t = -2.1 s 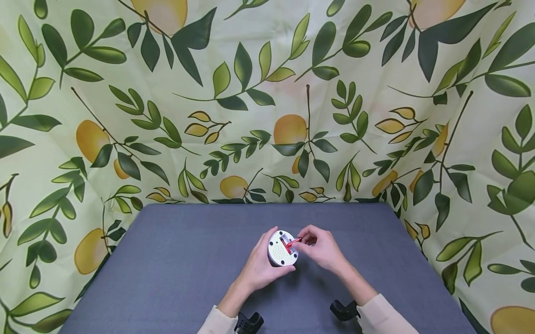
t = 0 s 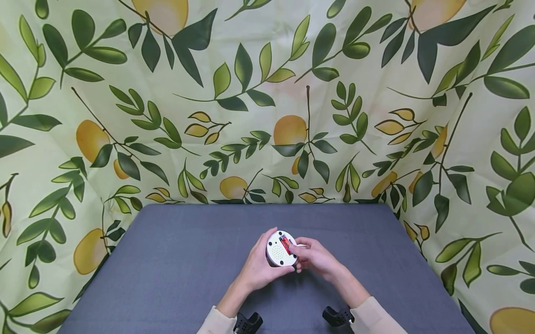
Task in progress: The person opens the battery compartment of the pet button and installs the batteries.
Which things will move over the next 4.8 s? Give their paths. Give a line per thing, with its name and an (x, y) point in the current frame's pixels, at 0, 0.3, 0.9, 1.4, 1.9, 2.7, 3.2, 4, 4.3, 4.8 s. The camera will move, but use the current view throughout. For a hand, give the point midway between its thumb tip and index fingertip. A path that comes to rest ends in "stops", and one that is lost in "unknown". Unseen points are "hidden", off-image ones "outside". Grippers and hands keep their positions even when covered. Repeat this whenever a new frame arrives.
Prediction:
right hand: (291, 251) (291, 252) (292, 248) (303, 239) (306, 237) (304, 242) (303, 247) (305, 246) (304, 244) (305, 240)

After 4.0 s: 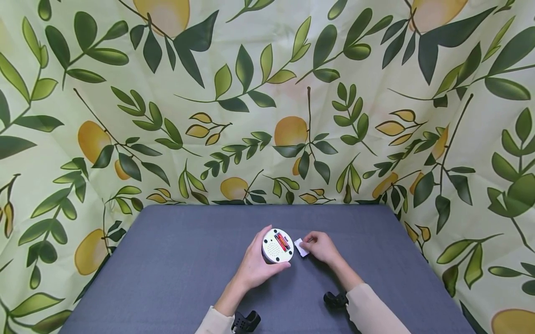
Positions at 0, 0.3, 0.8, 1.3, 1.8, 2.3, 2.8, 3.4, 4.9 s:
white battery cover: (302, 247) (302, 245) (302, 241) (300, 238) (296, 237) (288, 239) (285, 241) stops
right hand: (306, 247) (305, 245) (306, 240) (304, 237) (299, 236) (292, 239) (288, 240) stops

